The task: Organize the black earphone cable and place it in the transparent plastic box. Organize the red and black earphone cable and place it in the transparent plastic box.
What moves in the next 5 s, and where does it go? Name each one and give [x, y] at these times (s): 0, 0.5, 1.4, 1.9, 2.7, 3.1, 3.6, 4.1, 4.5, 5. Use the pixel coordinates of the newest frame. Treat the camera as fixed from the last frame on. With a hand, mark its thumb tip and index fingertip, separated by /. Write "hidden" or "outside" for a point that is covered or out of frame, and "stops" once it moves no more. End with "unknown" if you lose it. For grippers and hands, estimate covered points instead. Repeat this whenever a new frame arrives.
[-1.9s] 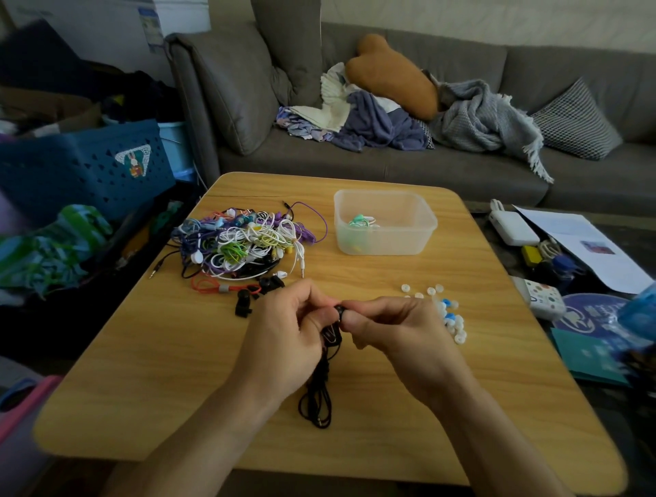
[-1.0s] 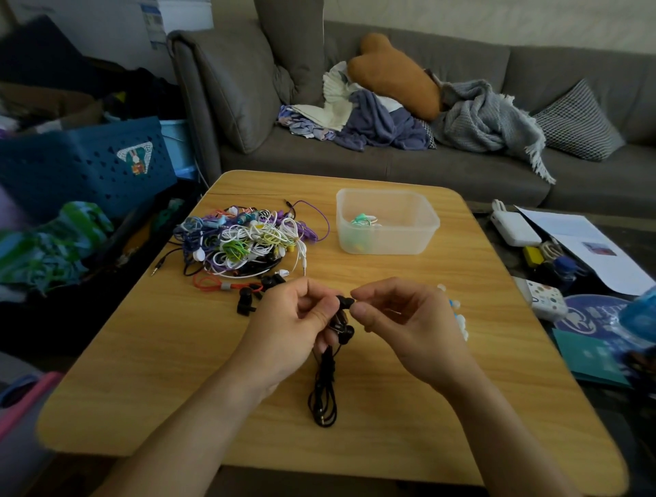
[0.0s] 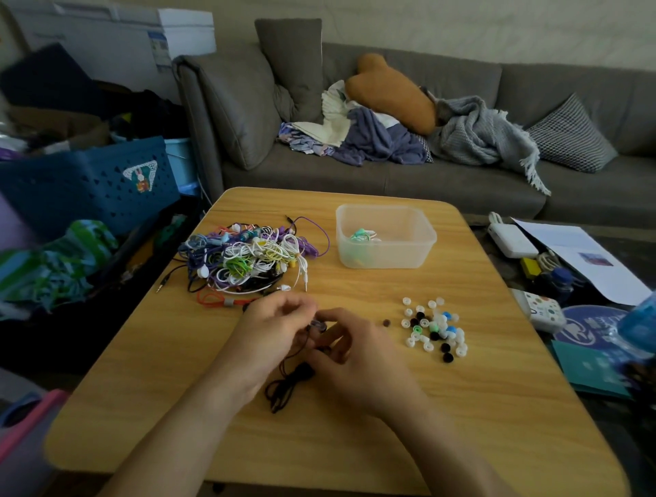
black wired earphones: [292, 377] [317, 359] [365, 208] [362, 232] stops
red and black ear-hook earphones: [228, 301] [228, 301] [248, 299] [243, 296] [269, 337] [302, 337] [345, 310] [339, 314] [340, 303] [322, 296]
left hand: [311, 306]/[320, 304] [312, 328]/[318, 306] [277, 306]/[266, 279] [280, 312]/[256, 287] [272, 272]/[299, 305] [293, 316]/[302, 303] [305, 316]/[309, 291] [311, 314]/[309, 295] [311, 304]/[305, 279] [313, 297]/[306, 285]
right hand: [306, 350]/[306, 309] [291, 378]/[298, 328] [370, 208]/[383, 219] [363, 202]/[367, 211] [313, 311]/[287, 331] [306, 373]/[308, 348] [350, 322]/[344, 299] [337, 315]/[341, 310] [349, 308]/[352, 306] [341, 323]/[342, 295]

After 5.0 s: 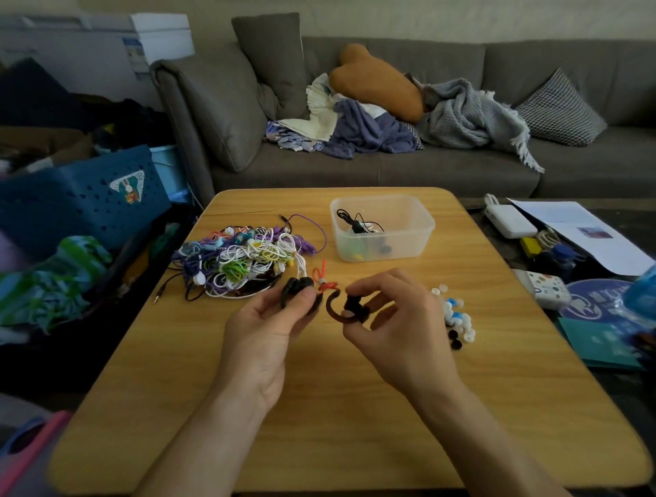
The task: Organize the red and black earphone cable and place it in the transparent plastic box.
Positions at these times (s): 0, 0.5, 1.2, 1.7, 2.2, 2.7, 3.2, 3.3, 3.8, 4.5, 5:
red and black ear-hook earphones: [322, 294] [311, 305] [341, 315] [336, 316] [338, 313] [335, 314] [331, 315] [329, 316] [324, 319] [326, 323] [320, 332]
black silicone ear tip: [456, 345] [456, 345] [451, 346] [401, 299] [361, 306] [359, 310] [350, 312] [348, 312] hidden hidden hidden
left hand: [314, 295]/[305, 283] [301, 292]/[307, 284] [341, 304]/[340, 291] [336, 302]/[346, 294] [351, 303]/[366, 304] [350, 306]/[355, 281] [344, 307]/[354, 291] [339, 308]/[350, 287] [348, 319]/[350, 299] [342, 322]/[349, 300] [327, 321]/[338, 310]
right hand: [344, 320]/[344, 291] [307, 342]/[301, 295] [443, 352]/[452, 341] [406, 302]/[396, 299] [374, 308]/[359, 303] [369, 312]/[358, 309] [358, 314]/[349, 309] [355, 313]/[346, 309] [348, 315]/[346, 309] [346, 313]/[343, 314] [335, 315]/[326, 310]

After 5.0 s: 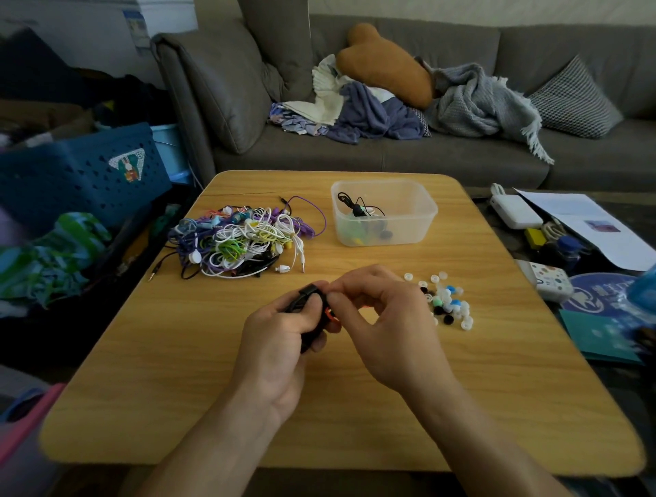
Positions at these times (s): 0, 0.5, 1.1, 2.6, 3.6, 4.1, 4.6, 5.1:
red and black ear-hook earphones: [315, 313] [307, 308] [318, 319] [322, 293] [339, 297] [344, 324] [339, 317] [332, 292]
black silicone ear tip: [448, 320] [448, 320] [448, 320] [448, 309] hidden hidden hidden [368, 287]
left hand: [322, 302]/[334, 291] [318, 301]/[329, 284] [326, 295]/[339, 297] [330, 334]/[335, 280] [328, 295]/[310, 272] [345, 297]/[356, 304] [340, 295]/[361, 294] [348, 296]/[352, 279]
right hand: [330, 297]/[321, 291] [318, 316]/[327, 316] [330, 304]/[330, 292] [446, 299]/[445, 301] [363, 301]/[361, 291] [360, 308]/[363, 293] [361, 300]/[364, 283] [379, 294]/[370, 289]

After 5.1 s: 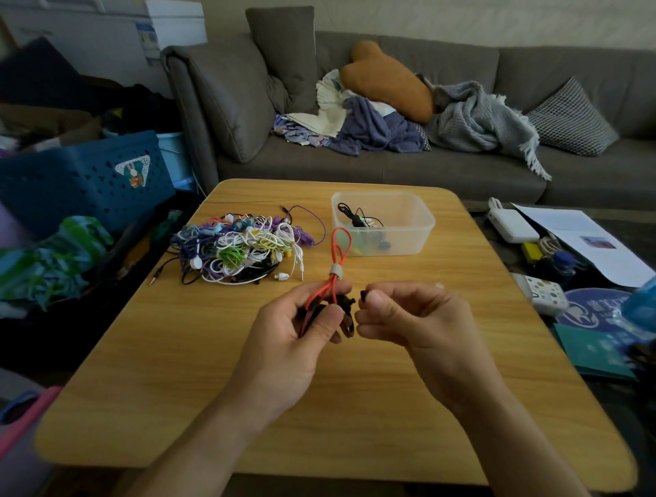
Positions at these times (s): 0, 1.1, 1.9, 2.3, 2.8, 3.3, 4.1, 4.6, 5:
red and black ear-hook earphones: [329, 299] [327, 305] [311, 299] [303, 296] [310, 302] [305, 298] [306, 298] [286, 299] [277, 301]
black silicone ear tip: [364, 295] [349, 305] [333, 305] [327, 306] [330, 306] [330, 303] [349, 300] [330, 298] [316, 296]
left hand: [345, 304]/[349, 287] [352, 321]/[347, 291] [327, 317]/[330, 292] [320, 311]/[322, 287] [324, 311]/[329, 290] [322, 304]/[325, 290] [329, 302]/[333, 286] [317, 297]/[314, 287] [307, 299]/[306, 296]
right hand: [375, 302]/[366, 297] [356, 322]/[344, 311] [332, 331]/[324, 319] [326, 317]/[333, 310] [325, 326]/[318, 319] [336, 306]/[332, 302] [345, 302]/[342, 288] [324, 306]/[320, 299] [307, 318]/[305, 303]

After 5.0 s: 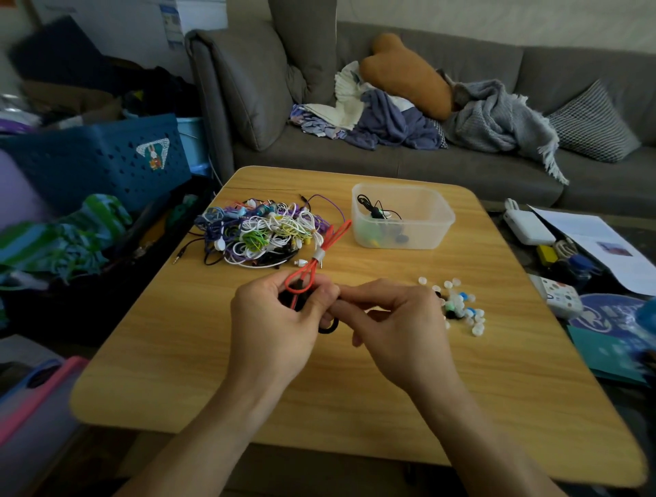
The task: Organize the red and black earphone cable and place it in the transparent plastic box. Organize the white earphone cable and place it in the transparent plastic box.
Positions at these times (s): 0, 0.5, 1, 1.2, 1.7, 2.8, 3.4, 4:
red and black ear-hook earphones: [305, 284] [316, 284] [324, 282] [338, 280] [400, 182] [410, 214] stops
white wired earphones: [282, 226] [282, 226] [282, 226] [282, 226] [282, 226] [276, 209] [308, 145] [335, 293]
black silicone ear tip: [342, 282] [325, 279] hidden hidden hidden hidden hidden hidden
left hand: [334, 284]/[333, 281] [309, 262]/[324, 265] [306, 246]/[349, 256] [328, 251]/[348, 242] [293, 230]/[299, 231] [242, 219]/[245, 205] [301, 212]/[287, 192] [332, 262]/[357, 285]
right hand: [333, 302]/[331, 288] [342, 304]/[367, 249] [319, 304]/[325, 258] [318, 288]/[324, 260] [395, 185]/[397, 188] [272, 211]/[271, 204] [321, 148]/[316, 155] [358, 296]/[350, 284]

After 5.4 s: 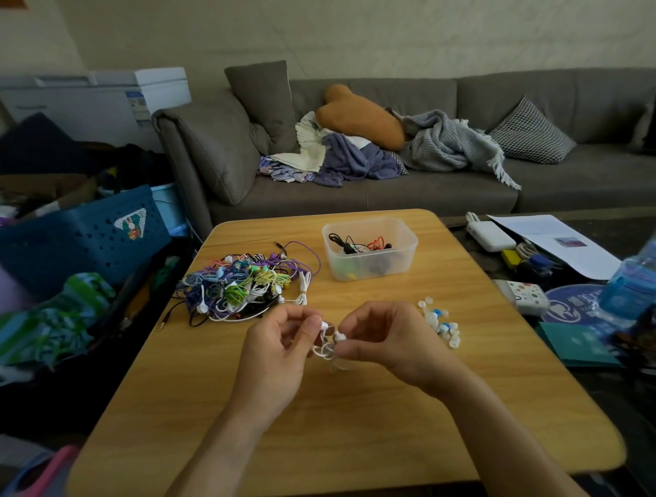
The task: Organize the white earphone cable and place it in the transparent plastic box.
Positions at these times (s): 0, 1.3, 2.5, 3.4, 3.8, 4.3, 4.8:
white wired earphones: [328, 344] [315, 387] [309, 390] [308, 384] stops
white silicone ear tip: hidden hidden hidden [363, 293] [341, 327] [340, 329] [339, 340]
left hand: [315, 319]/[319, 314] [334, 344]/[336, 333] [329, 341]/[332, 335] [324, 333]/[324, 322] [333, 327]/[332, 320] [335, 336]/[332, 329] [333, 348]/[330, 340]
right hand: [335, 354]/[342, 333] [409, 288]/[401, 279] [398, 296]/[390, 301] [361, 302]/[366, 294] [346, 340]/[342, 328] [349, 335]/[342, 328] [345, 345]/[337, 338]

